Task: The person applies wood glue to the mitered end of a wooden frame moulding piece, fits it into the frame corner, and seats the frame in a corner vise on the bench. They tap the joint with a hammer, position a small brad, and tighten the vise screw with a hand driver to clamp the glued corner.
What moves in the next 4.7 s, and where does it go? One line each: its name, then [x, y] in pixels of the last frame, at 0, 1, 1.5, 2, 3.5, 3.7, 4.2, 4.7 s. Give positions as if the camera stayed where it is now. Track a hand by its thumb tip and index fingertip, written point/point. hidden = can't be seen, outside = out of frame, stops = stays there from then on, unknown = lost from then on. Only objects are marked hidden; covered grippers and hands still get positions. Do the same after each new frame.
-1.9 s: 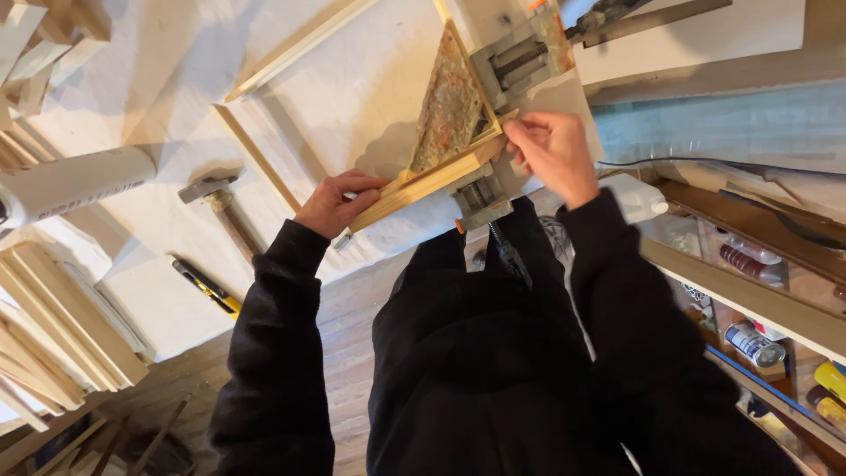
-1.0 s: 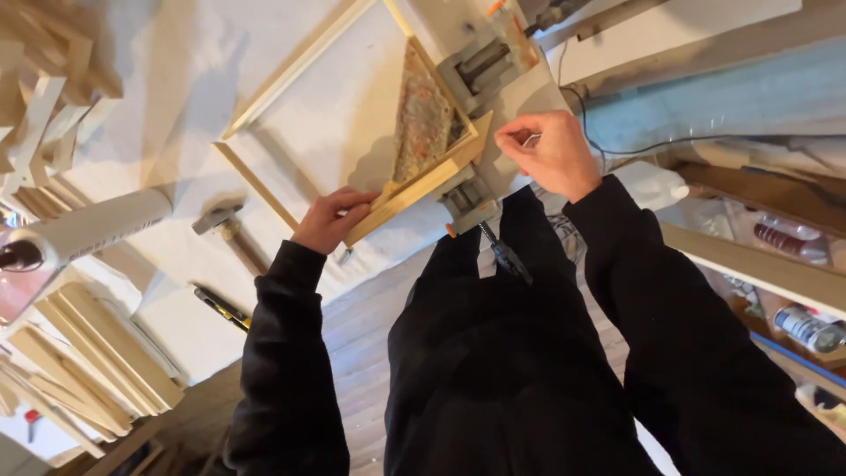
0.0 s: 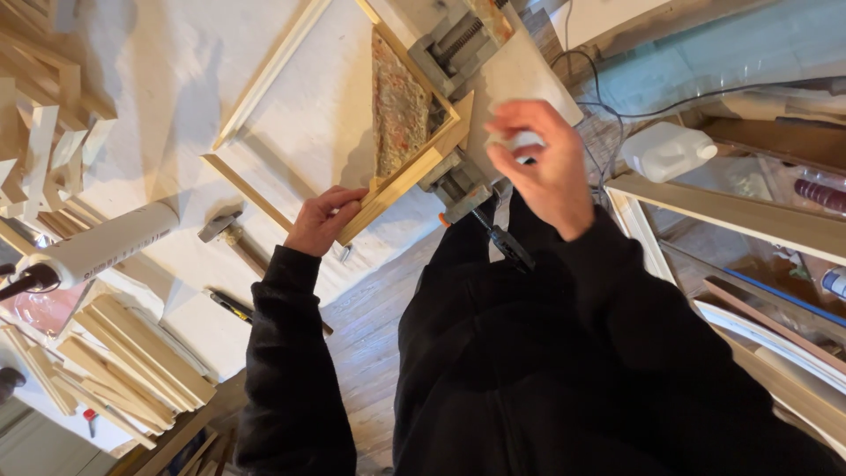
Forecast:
rectangular wooden frame: [330, 114] [339, 116] [337, 116] [337, 114] [338, 131] [341, 133] [330, 166] [330, 166]
black vise screw handle: [512, 249] [510, 252] [509, 254] [506, 259] [482, 270] [482, 270] [475, 287] [495, 273]
black vise screw handle: [510, 18] [510, 18] [510, 18] [510, 18] [510, 18] [510, 18] [524, 64] [562, 36]
mitered wooden moulding piece: [407, 176] [411, 179] [411, 181] [414, 182] [420, 185] [400, 199] stops
left hand: [356, 206]/[365, 195] [358, 206]/[367, 194] [356, 203]/[366, 192] [355, 204]/[364, 191] [354, 204]/[360, 192] [337, 221]/[329, 206] [507, 271]/[514, 279] [513, 250]/[515, 253]
right hand: [493, 150]/[499, 117] [515, 238]/[491, 257] [519, 239]/[507, 258] [510, 239]/[494, 260] [471, 137]/[490, 135] [466, 140]/[487, 139] [539, 86]/[539, 48] [572, 46]/[588, 21]

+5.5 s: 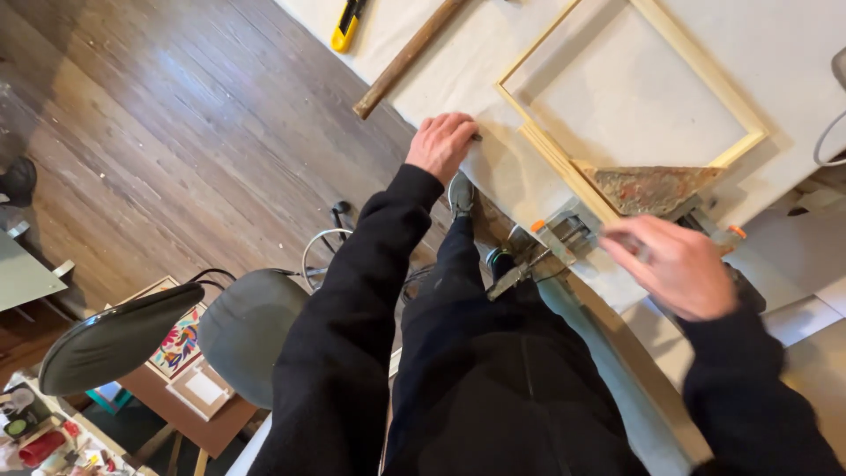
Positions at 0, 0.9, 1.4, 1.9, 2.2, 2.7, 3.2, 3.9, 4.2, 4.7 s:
wooden-handled hammer: [416, 48] [416, 48] [416, 48] [416, 48] [416, 48] [416, 48] [420, 27] [546, 110] [813, 227] [740, 220]
small strip of metal brads: [475, 135] [491, 227] [507, 241] [477, 140] [477, 127] [477, 104] stops
tiny brad nail: hidden hidden hidden [546, 199] [545, 188] [517, 192] hidden hidden hidden [678, 217]
left hand: [467, 146]/[472, 134] [485, 234]/[492, 228] [495, 241]/[509, 237] [478, 148]/[477, 138] [466, 123]/[469, 102] [507, 193]/[509, 187] [364, 61]/[361, 59] [478, 190]/[475, 185] [639, 244]/[643, 233] [656, 228]/[669, 216]
right hand: [604, 250]/[605, 233] [498, 236]/[494, 219] [510, 248]/[514, 233] [562, 195]/[552, 204] [560, 186]/[554, 200] [522, 194]/[523, 193] [541, 221]/[531, 215] [579, 172]/[588, 130] [755, 235]/[759, 210] [692, 227]/[713, 226]

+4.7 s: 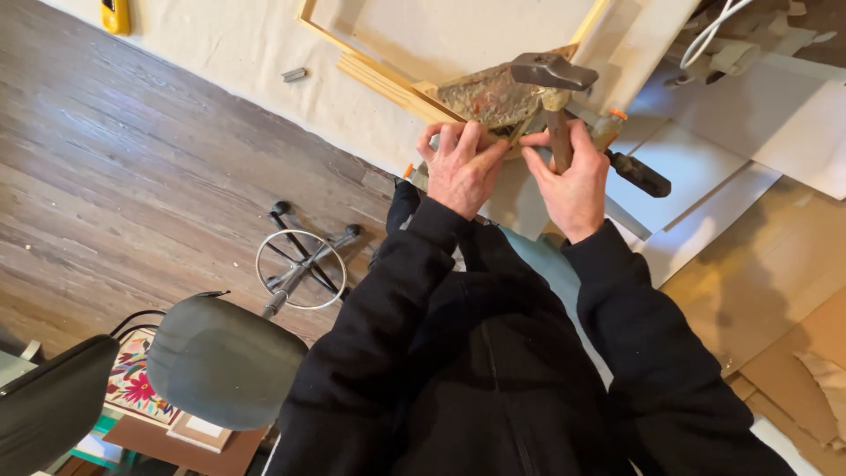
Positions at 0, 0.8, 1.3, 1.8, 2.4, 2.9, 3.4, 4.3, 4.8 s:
wooden-handled hammer: [558, 130] [545, 133] [548, 130] [548, 132] [547, 209] [541, 216] [570, 237] [547, 239] [570, 225]
left hand: [500, 160]/[505, 144] [500, 158]/[504, 144] [504, 157]/[504, 143] [502, 155]/[502, 143] [500, 154]/[502, 143] [499, 154]/[498, 146] [497, 160]/[500, 141] [489, 167]/[519, 94] [483, 165]/[513, 90]
right hand: [526, 149]/[544, 142] [518, 144]/[537, 139] [519, 144]/[538, 139] [524, 146]/[543, 137] [550, 230]/[564, 188] [543, 233]/[555, 192] [564, 251]/[581, 209] [551, 278]/[558, 258] [555, 270]/[559, 251]

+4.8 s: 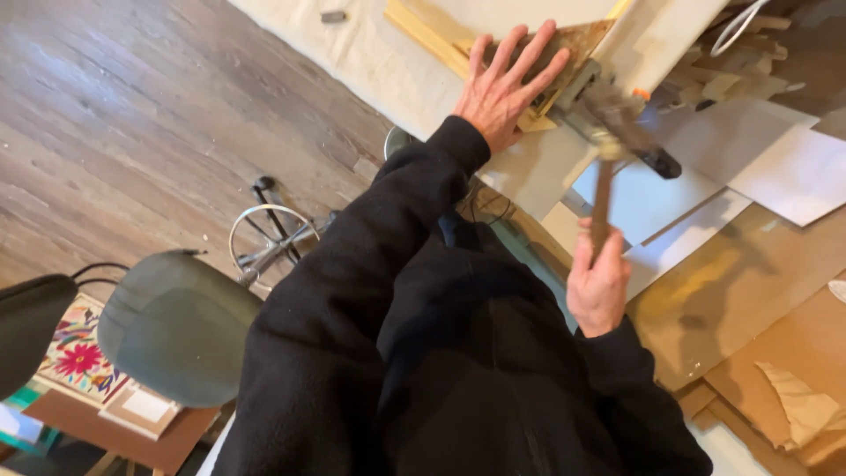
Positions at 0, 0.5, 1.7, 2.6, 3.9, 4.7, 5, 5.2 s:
wooden-handled hammer: [604, 192] [588, 185] [515, 75] outside outside stops
black vise screw handle: hidden hidden [404, 197] [404, 197] [434, 189] [408, 191] stops
black vise screw handle: [657, 157] [657, 157] [657, 157] [657, 157] [666, 173] [659, 140] [659, 138] [672, 131]
left hand: [516, 137]/[568, 56] [514, 140]/[566, 58] [499, 195]/[497, 174] [263, 14]/[248, 18] [452, 199]/[435, 183] [408, 169]/[424, 187] [425, 190]/[421, 176] [407, 168]/[435, 177]
right hand: [579, 239]/[584, 223] [582, 235]/[587, 219] [519, 177]/[514, 152] [638, 141]/[652, 125] [694, 172]/[654, 194] [656, 158]/[668, 146] [671, 155]/[657, 155] [657, 162]/[672, 147]

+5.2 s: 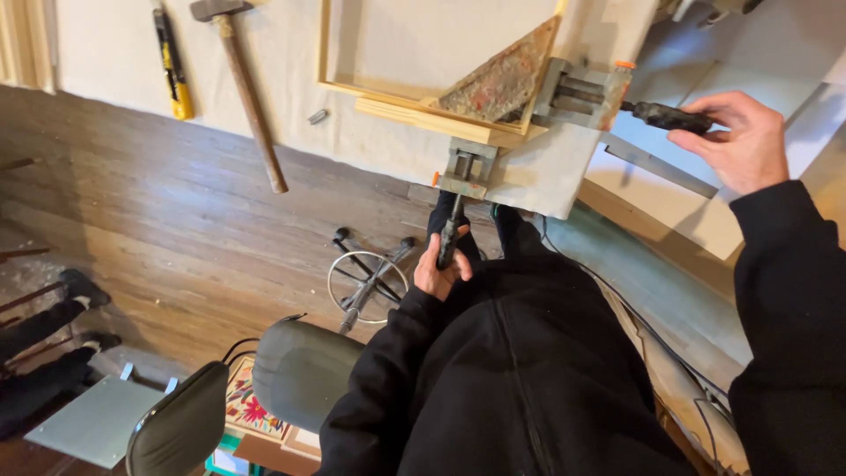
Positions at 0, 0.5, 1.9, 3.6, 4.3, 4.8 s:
rectangular wooden frame: [444, 37] [444, 37] [488, 33] [427, 6] [432, 7] outside
black vise screw handle: [673, 119] [700, 88] stops
left hand: [433, 236]/[462, 228] [511, 143]/[473, 85] [385, 77]/[347, 56] outside outside [464, 21]/[462, 15]
right hand: [677, 138]/[689, 115] [730, 125]/[762, 91] outside [338, 119]/[326, 116] [352, 208]/[347, 182] [540, 74]/[538, 65]

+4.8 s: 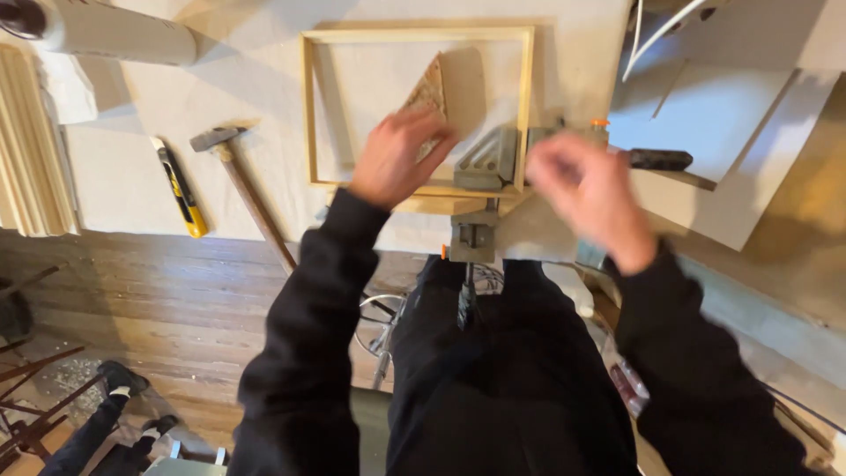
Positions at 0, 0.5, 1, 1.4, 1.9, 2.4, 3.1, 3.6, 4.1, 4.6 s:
rectangular wooden frame: [418, 110] [451, 135] [446, 125] [439, 124] [432, 131] [441, 122] [431, 116] [437, 128] stops
mottled triangular plate: [428, 93] [428, 93] [428, 93] [428, 93] [428, 93] [488, 141] [517, 167] [501, 202] [462, 224] [457, 224]
mitered wooden moulding piece: [430, 205] [430, 205] [430, 205] [430, 205] [430, 205] [430, 205] [430, 205] [447, 222] [427, 223] [429, 224]
left hand: [450, 138]/[447, 133] [374, 180]/[373, 172] [342, 166]/[324, 140] [336, 183]/[335, 161] [340, 177]/[326, 148] [452, 143]/[464, 106] [481, 159]/[500, 123] [469, 208]/[464, 158] [400, 221]/[420, 199] [401, 226]/[419, 202]
right hand: [527, 174]/[524, 163] [554, 113]/[569, 90] [550, 115]/[564, 88] [549, 118]/[561, 84] [539, 118]/[557, 81] [550, 113]/[560, 80] [548, 104]/[556, 73] [531, 154]/[528, 125] [509, 224]/[466, 189] [504, 220]/[458, 193]

